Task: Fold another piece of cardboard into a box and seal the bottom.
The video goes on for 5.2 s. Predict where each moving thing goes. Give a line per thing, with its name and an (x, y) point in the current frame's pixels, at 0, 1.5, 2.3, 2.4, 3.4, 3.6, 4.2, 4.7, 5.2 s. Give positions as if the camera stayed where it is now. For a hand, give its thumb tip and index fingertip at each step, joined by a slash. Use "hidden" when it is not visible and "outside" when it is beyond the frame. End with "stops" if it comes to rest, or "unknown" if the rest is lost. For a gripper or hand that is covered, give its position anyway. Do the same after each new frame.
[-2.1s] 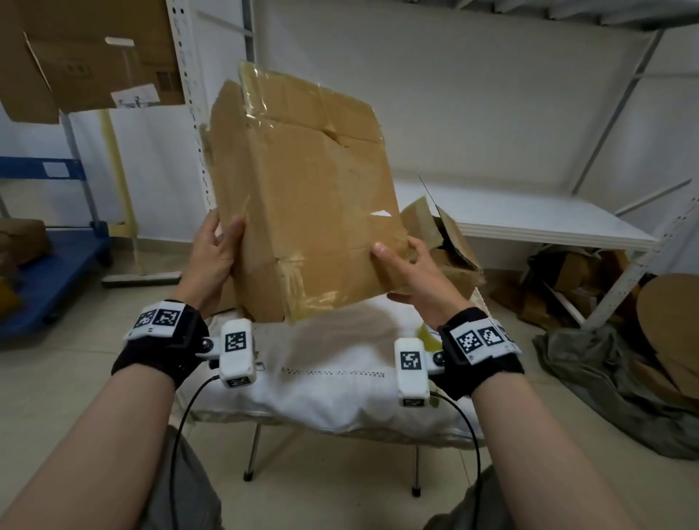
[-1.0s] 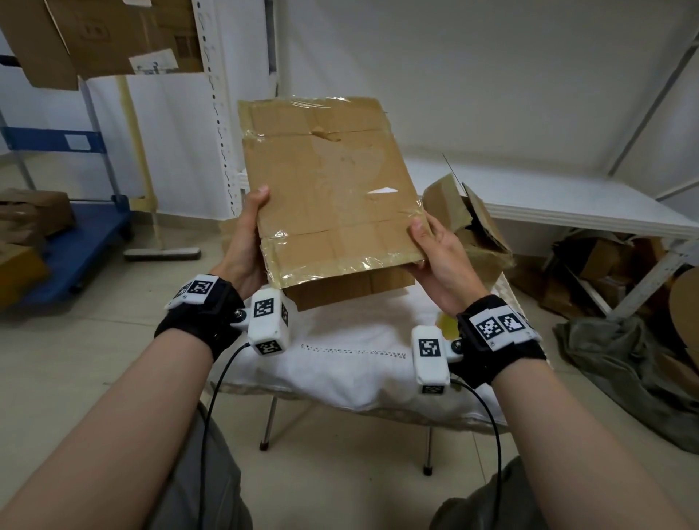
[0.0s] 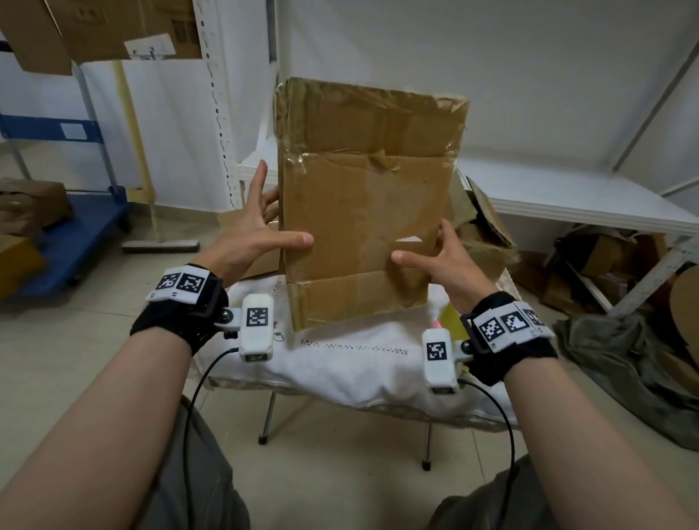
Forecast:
large taped cardboard box: (366, 208) (341, 237) (342, 241) (342, 241) (353, 231) (353, 231) (338, 232) (346, 230) (346, 225)
left hand: (316, 236)/(267, 164) (287, 249)/(300, 222) (284, 245)/(285, 233) (284, 244)/(286, 235) (281, 244)/(301, 235) (305, 233)/(299, 233) (305, 261)/(287, 232) (307, 255)/(285, 231) (307, 254)/(285, 232)
right hand: (389, 252)/(420, 218) (402, 259)/(394, 226) (380, 265)/(388, 265) (381, 263)/(387, 260) (382, 275)/(400, 260) (380, 272)/(419, 219) (409, 286)/(400, 251) (384, 275)/(392, 258) (380, 265)/(390, 255)

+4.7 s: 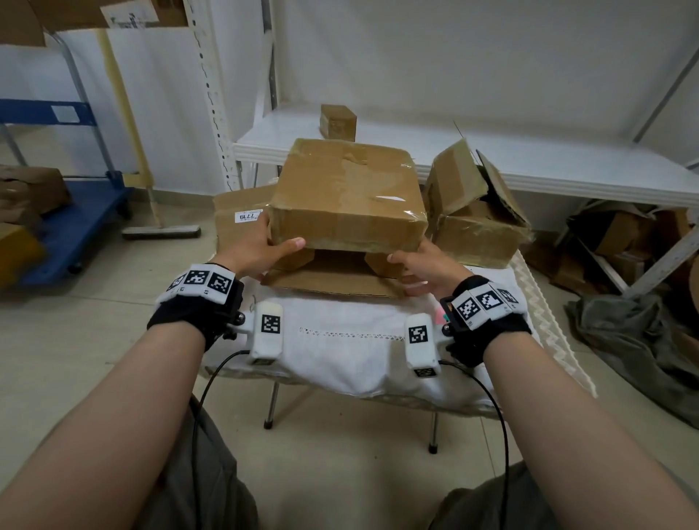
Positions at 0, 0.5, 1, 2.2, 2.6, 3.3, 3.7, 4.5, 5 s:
large taped cardboard box: (346, 210) (346, 204) (349, 208) (366, 154) (359, 170) (337, 164) (338, 177) (364, 191) (356, 177)
left hand: (304, 237)/(281, 212) (304, 237)/(281, 214) (304, 236)/(281, 215) (288, 160)/(280, 147) (298, 159)/(289, 146) (229, 141)/(272, 153) (243, 145)/(286, 166) (287, 190)/(305, 224) (259, 201)/(291, 217)
right hand: (388, 258)/(396, 239) (384, 247)/(393, 236) (391, 267)/(404, 236) (451, 148)/(468, 134) (491, 123)/(442, 146) (449, 159)/(425, 159) (471, 169)/(437, 163) (453, 189)/(419, 213) (444, 185)/(398, 207)

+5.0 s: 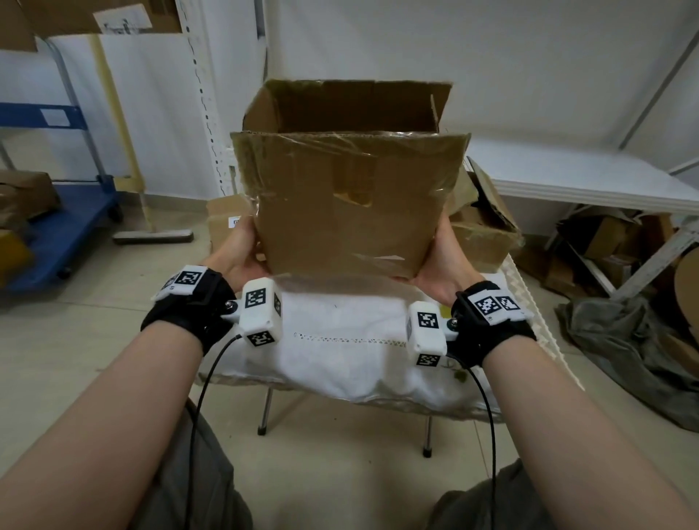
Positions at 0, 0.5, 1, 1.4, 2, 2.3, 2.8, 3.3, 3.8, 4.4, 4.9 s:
large taped cardboard box: (349, 184) (351, 178) (349, 226) (350, 225) (349, 233) (349, 239) (347, 243) (347, 248) stops
yellow tape roll: (458, 303) (458, 303) (458, 303) (458, 303) (458, 303) (458, 303) (458, 303) (470, 310) (485, 247) (376, 150) (374, 143)
left hand: (253, 207)/(285, 223) (257, 183)/(293, 215) (280, 247)/(286, 264) (245, 176)/(266, 159) (291, 176)/(299, 189) (301, 202)/(276, 152) (321, 205)/(323, 192) (323, 201)/(323, 186) (329, 203)/(340, 184) (366, 204)/(348, 140) (361, 187)/(352, 155)
right hand: (436, 192)/(391, 213) (436, 194)/(391, 213) (428, 219)/(397, 242) (412, 244)/(402, 255) (438, 188)/(416, 200) (420, 210)/(431, 178) (421, 205)/(409, 194) (438, 283)/(456, 292) (483, 237)/(489, 218) (395, 201)/(399, 171) (388, 201)/(396, 170)

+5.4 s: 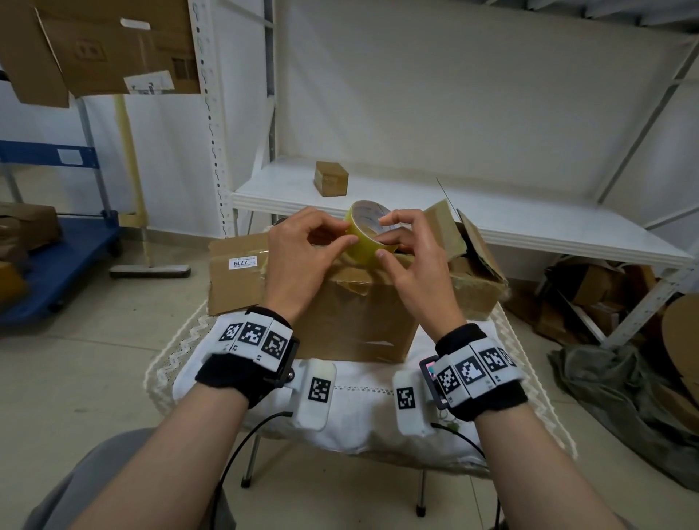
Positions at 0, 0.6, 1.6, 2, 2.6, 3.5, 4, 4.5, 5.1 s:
yellow tape roll: (368, 232) (365, 239) (358, 234) (361, 226) (365, 231) (377, 220) (377, 224) (380, 221) (370, 227)
left hand: (356, 236)/(347, 225) (347, 225)/(350, 210) (367, 244)/(343, 201) (353, 223)/(346, 196) (360, 239)/(352, 206) (369, 234)/(353, 208) (359, 234)/(350, 204) (367, 228)/(351, 206) (341, 221)/(337, 218)
right hand: (378, 253)/(384, 224) (390, 256)/(387, 228) (382, 248)/(387, 218) (379, 238)/(386, 198) (382, 236)/(377, 216) (370, 229)/(386, 252) (371, 224)/(387, 252) (372, 224)/(388, 250) (362, 237)/(385, 251)

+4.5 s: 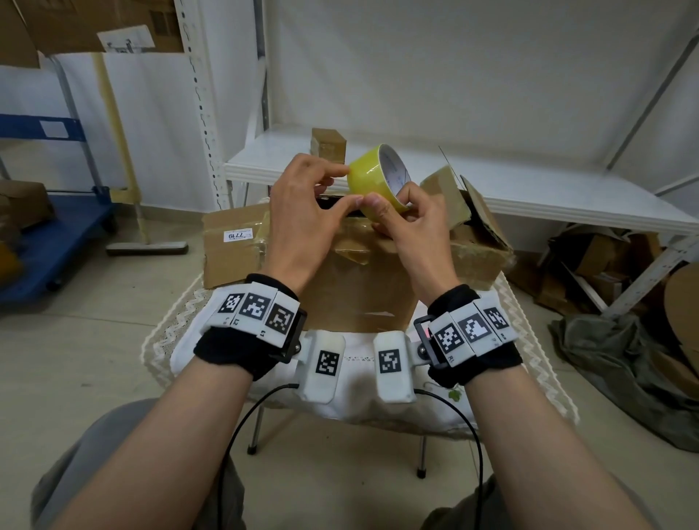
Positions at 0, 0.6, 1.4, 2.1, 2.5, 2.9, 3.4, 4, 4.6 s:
yellow tape roll: (379, 179) (369, 187) (367, 189) (372, 187) (367, 188) (373, 184) (375, 182) (371, 184) (368, 188)
left hand: (365, 191)/(348, 167) (337, 184)/(333, 181) (334, 189)/(331, 184) (334, 202)/(332, 201) (349, 202)/(341, 203) (357, 195)/(348, 161) (371, 216)/(365, 154) (367, 211)/(356, 166) (363, 217)/(352, 170)
right hand: (370, 185)/(388, 215) (360, 200)/(385, 216) (358, 206)/(384, 222) (363, 206)/(386, 218) (359, 206)/(381, 219) (360, 198)/(386, 217) (367, 196)/(384, 216) (362, 201)/(381, 221) (357, 204)/(378, 220)

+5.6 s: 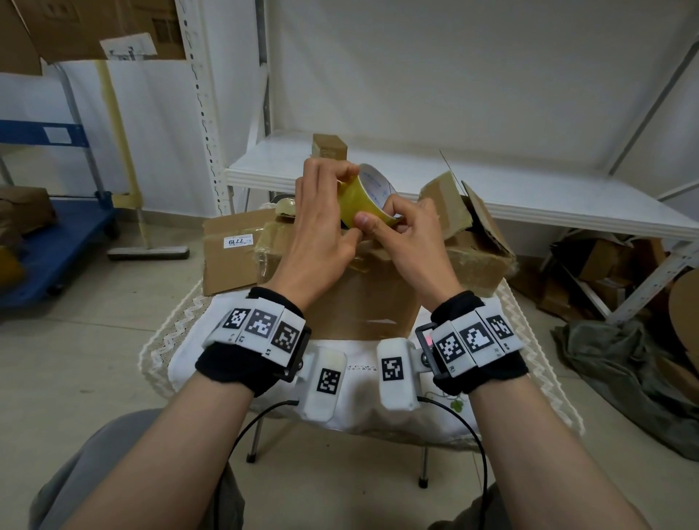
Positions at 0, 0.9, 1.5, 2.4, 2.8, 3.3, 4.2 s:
yellow tape roll: (367, 197) (364, 201) (365, 197) (366, 197) (356, 207) (355, 212) (352, 187)
left hand: (358, 227)/(352, 174) (366, 222)/(352, 182) (371, 219)/(355, 176) (372, 226)/(353, 181) (336, 196)/(329, 184) (331, 201)/(327, 196) (309, 183)/(315, 187)
right hand: (355, 209)/(377, 228) (354, 214)/(376, 231) (360, 210)/(378, 228) (363, 212)/(383, 232) (350, 225)/(375, 232) (348, 230)/(373, 233) (356, 216)/(372, 203)

